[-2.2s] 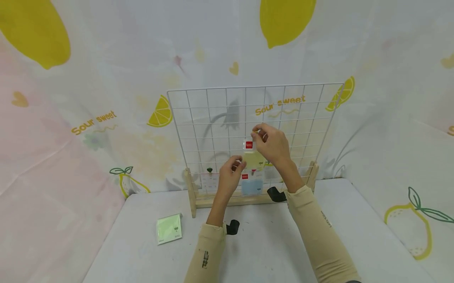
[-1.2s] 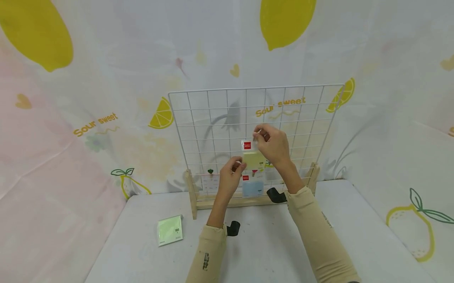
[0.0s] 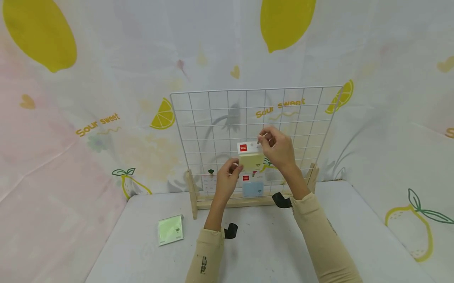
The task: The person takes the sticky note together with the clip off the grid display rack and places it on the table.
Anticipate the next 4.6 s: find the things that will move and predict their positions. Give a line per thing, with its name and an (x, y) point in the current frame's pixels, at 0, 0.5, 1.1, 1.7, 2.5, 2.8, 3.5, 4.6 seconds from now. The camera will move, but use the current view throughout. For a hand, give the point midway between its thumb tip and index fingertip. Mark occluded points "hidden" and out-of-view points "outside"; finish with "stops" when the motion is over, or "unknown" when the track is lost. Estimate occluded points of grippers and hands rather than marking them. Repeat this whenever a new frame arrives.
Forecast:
yellow sticky note pack: (250, 157) (249, 159) (246, 161) (242, 163) (238, 166) (235, 168) (231, 171) (220, 175)
wooden clip with yellow ornament: (261, 138) (263, 140) (267, 143) (266, 147) (267, 153) (268, 157) (272, 159) (276, 165)
left hand: (239, 165) (237, 166) (233, 169) (229, 172) (225, 175) (222, 176) (219, 177) (207, 181)
right hand: (257, 136) (259, 139) (262, 142) (261, 146) (261, 153) (263, 156) (268, 159) (273, 166)

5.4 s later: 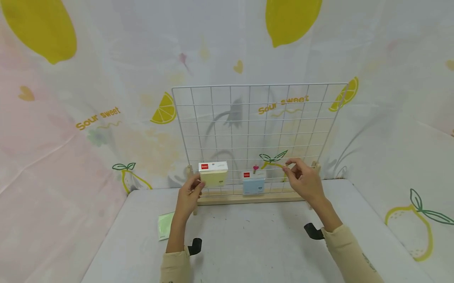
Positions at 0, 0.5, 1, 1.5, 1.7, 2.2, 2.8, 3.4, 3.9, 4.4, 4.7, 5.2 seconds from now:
yellow sticky note pack: (214, 175) (208, 178) (204, 181) (198, 183) (196, 184) (190, 187) (181, 193) (177, 199) (174, 204) (174, 208) (172, 211) (172, 214)
wooden clip with yellow ornament: (286, 167) (288, 168) (293, 172) (296, 174) (297, 175) (300, 176) (302, 178) (305, 180) (306, 183) (309, 185) (310, 186) (311, 188)
left hand: (200, 181) (195, 183) (191, 186) (185, 189) (183, 190) (177, 192) (167, 199) (163, 205) (160, 210) (160, 213) (159, 215) (158, 218)
right hand: (282, 168) (285, 170) (290, 173) (293, 176) (294, 176) (297, 178) (300, 180) (302, 182) (305, 185) (306, 187) (308, 188) (309, 191)

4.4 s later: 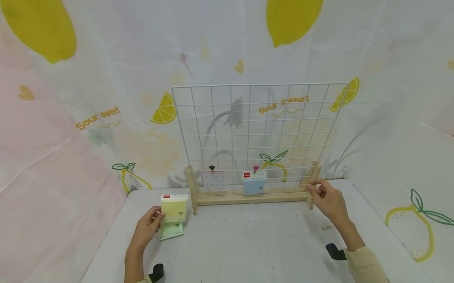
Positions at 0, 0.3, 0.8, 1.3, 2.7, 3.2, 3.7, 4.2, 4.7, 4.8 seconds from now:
yellow sticky note pack: (174, 208) (172, 211) (172, 214) (171, 216) (166, 223) stops
wooden clip with yellow ornament: (309, 186) (310, 187) (312, 189) (313, 191) (315, 202) (316, 207) (316, 209) (318, 214) stops
left hand: (160, 213) (159, 215) (157, 219) (157, 221) (152, 229) (151, 232) stops
right hand: (307, 188) (308, 189) (309, 191) (310, 193) (314, 203) (314, 207) (315, 210) (316, 213) (319, 209) (320, 208)

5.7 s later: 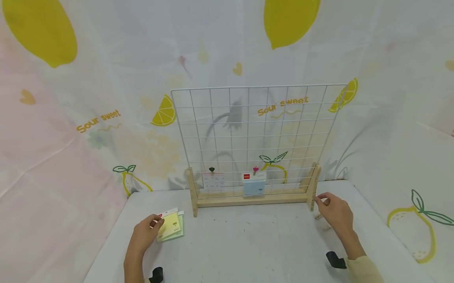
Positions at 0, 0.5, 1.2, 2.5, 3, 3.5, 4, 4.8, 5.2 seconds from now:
left hand: (158, 222) (161, 217) (165, 212) (172, 208) (176, 206) (183, 204) (185, 202) (191, 201) (194, 199)
right hand: (314, 199) (308, 193) (301, 188) (280, 184) (274, 182) (269, 181) (264, 182) (258, 181) (254, 181)

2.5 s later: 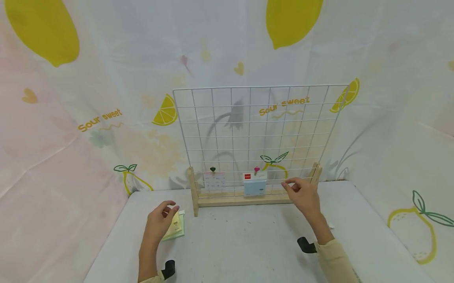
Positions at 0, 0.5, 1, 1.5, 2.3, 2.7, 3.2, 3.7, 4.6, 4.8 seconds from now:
left hand: (172, 207) (177, 206) (184, 204) (186, 202) (192, 201) (195, 199) (197, 199) (199, 197) (201, 195) (200, 194)
right hand: (281, 185) (275, 182) (270, 181) (265, 182) (259, 181) (255, 181) (250, 182) (244, 181) (233, 180) (231, 179)

